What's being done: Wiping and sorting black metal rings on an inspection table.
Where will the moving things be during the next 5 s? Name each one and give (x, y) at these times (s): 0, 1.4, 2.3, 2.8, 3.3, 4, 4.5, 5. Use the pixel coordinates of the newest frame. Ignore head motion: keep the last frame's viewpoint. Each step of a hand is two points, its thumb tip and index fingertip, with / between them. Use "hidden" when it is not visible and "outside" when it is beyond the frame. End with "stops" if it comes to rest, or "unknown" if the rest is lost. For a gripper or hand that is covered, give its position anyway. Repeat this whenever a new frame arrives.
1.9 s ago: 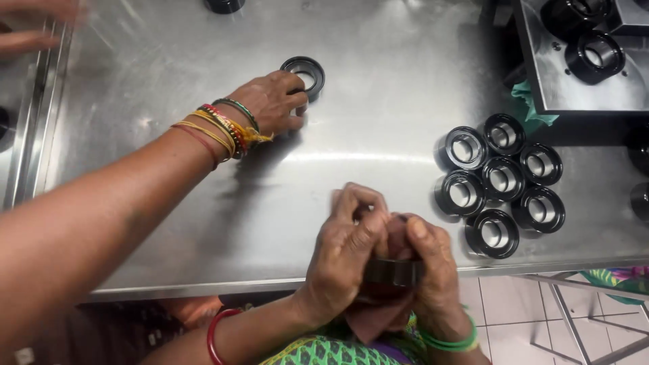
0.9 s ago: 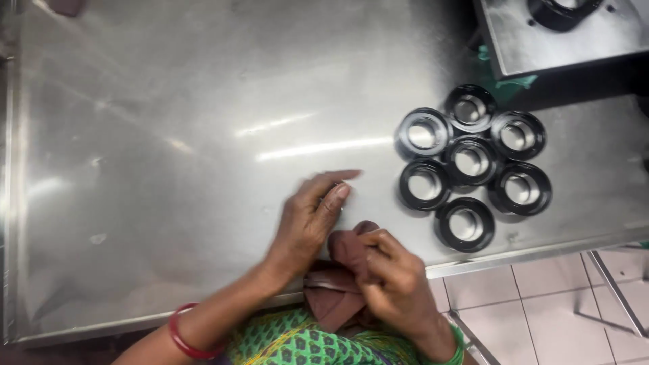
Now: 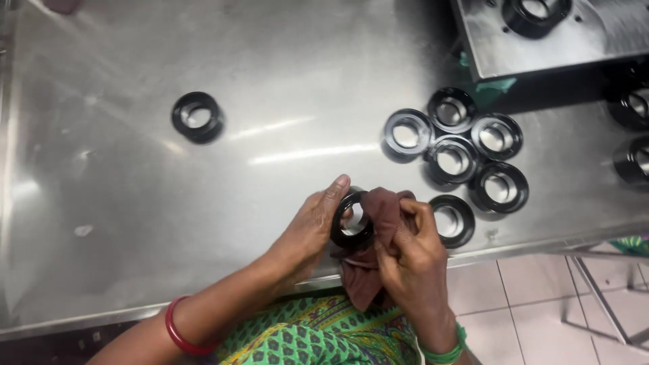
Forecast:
black metal ring: (353, 219) hidden (214, 128) stops
black metal ring: (408, 134) (408, 134) (395, 169) (318, 233) (353, 204) (374, 187) (388, 192) (320, 214)
brown wiping cloth: (375, 243) (332, 258) (448, 246) (356, 246) hidden hidden (390, 186) (424, 192)
left hand: (348, 180)/(370, 209) (307, 189)/(324, 184) (400, 168)/(385, 181) (326, 214)/(327, 218) (320, 187)/(326, 194) (377, 168)/(392, 171) (421, 199)/(405, 173) (312, 192)/(333, 193)
right hand: (380, 234)/(383, 222) (358, 240)/(355, 230) (460, 214)/(471, 195) (347, 235)/(350, 216) unknown

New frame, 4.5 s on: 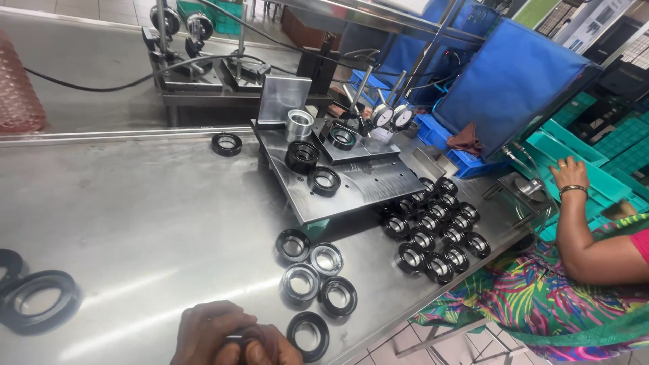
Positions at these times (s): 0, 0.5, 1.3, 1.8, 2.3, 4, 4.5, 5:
black metal ring: (239, 340) outside hidden hidden outside stops
black metal ring: (293, 245) (293, 245) (304, 257) (232, 291) (183, 335) outside (230, 342) (240, 308)
black metal ring: (326, 260) (326, 260) (326, 260) (280, 277) (240, 272) stops
black metal ring: (300, 283) (300, 283) (314, 297) (276, 327) (232, 342) hidden hidden hidden
black metal ring: (338, 296) (338, 296) (322, 299) (311, 300) (265, 305) (254, 304) stops
black metal ring: (308, 336) (308, 336) (308, 336) outside outside stops
brown wiping cloth: (260, 340) (286, 334) (355, 320) (318, 317) (282, 317) hidden hidden (243, 363)
left hand: (255, 333)/(245, 316) (159, 363)/(184, 358) (307, 317)/(304, 278) (272, 319)/(272, 292) (188, 354)/(174, 343) outside/(212, 346) (219, 351)/(209, 335) (182, 322)/(197, 305)
right hand: (527, 237)/(518, 228) outside (342, 319)/(355, 308) (302, 327)/(308, 313) (273, 329)/(273, 306) unknown

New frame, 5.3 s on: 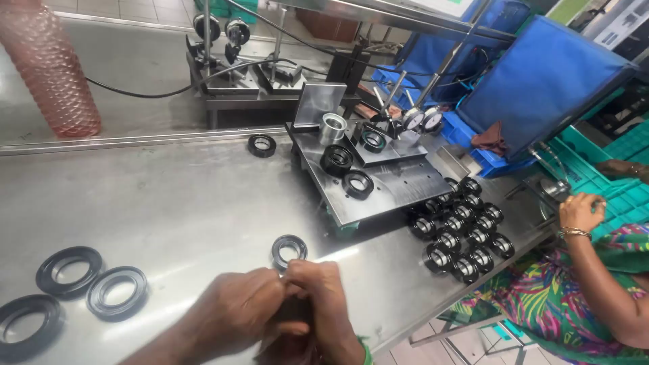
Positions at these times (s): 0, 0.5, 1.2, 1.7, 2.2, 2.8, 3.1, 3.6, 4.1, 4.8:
black metal ring: (292, 304) (295, 300) (331, 278) (311, 269) (312, 280) (309, 347) (329, 346) (312, 320) (301, 289) (278, 280)
brown wiping cloth: (286, 340) (296, 336) (310, 332) (308, 318) (321, 312) outside outside outside (298, 337) (279, 338)
left hand: (304, 325)/(284, 292) (307, 316)/(285, 292) (329, 291)/(317, 270) (299, 267)/(295, 254) (296, 278)/(299, 248) (311, 340)/(291, 309) (328, 303)/(329, 286) (327, 341)/(305, 305) (297, 298)/(288, 272) (268, 277)/(269, 243)
right hand: (615, 199)/(609, 203) (305, 257)/(290, 282) (404, 275)/(344, 273) (311, 276)/(327, 278) (311, 287)/(328, 287) (455, 234)/(450, 217) (454, 242)/(442, 224) (315, 292)/(294, 291) (321, 240)/(309, 277) (273, 309)/(292, 285)

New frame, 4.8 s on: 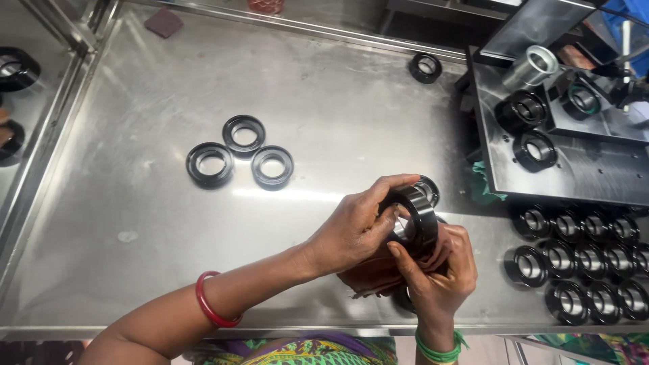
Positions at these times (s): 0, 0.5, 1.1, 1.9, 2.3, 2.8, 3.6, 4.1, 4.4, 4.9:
black metal ring: (409, 218) (404, 226) (408, 229) (401, 235) (372, 240) (364, 213) (362, 219) (362, 220) (365, 217) (368, 233)
brown wiping cloth: (387, 270) (389, 273) (383, 273) (379, 277) (371, 268) (352, 274) (335, 282) (334, 293) (334, 295) (352, 297)
left hand: (402, 211)/(415, 177) (398, 219)/(404, 188) (395, 221)/(416, 186) (395, 228)/(390, 215) (391, 210)/(395, 243) (370, 194)/(378, 204) (366, 198)/(377, 209) (364, 223)/(381, 194) (375, 239)/(382, 191) (367, 275)/(397, 220)
right hand: (391, 242)/(419, 229) (404, 238)/(421, 226) (394, 245)/(414, 239) (398, 247)/(414, 241) (384, 241)/(402, 217) (361, 244)/(365, 216) (343, 249)/(357, 234) (346, 257)/(349, 243) (358, 254)/(359, 238) (392, 253)/(370, 243)

